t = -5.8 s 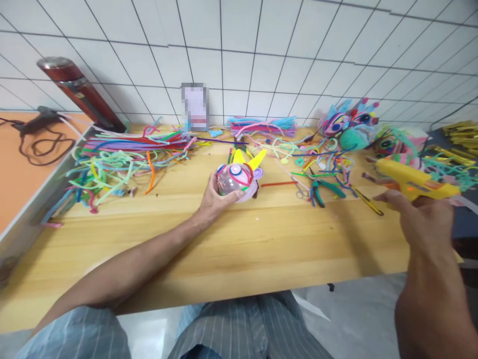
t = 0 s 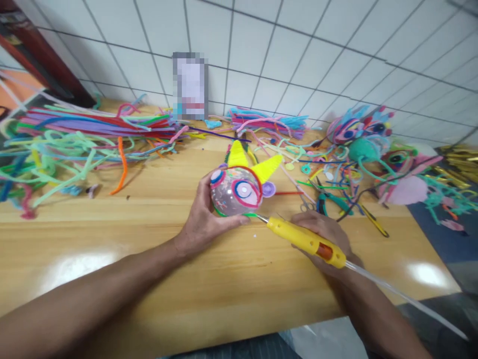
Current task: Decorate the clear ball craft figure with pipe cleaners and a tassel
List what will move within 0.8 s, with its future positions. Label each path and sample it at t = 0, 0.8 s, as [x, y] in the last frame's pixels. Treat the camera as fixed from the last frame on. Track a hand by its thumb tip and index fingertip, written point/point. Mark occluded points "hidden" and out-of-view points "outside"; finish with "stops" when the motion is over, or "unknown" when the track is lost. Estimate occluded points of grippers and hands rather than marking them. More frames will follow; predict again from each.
left hand: [247, 219]/[218, 172] [239, 213]/[219, 179]

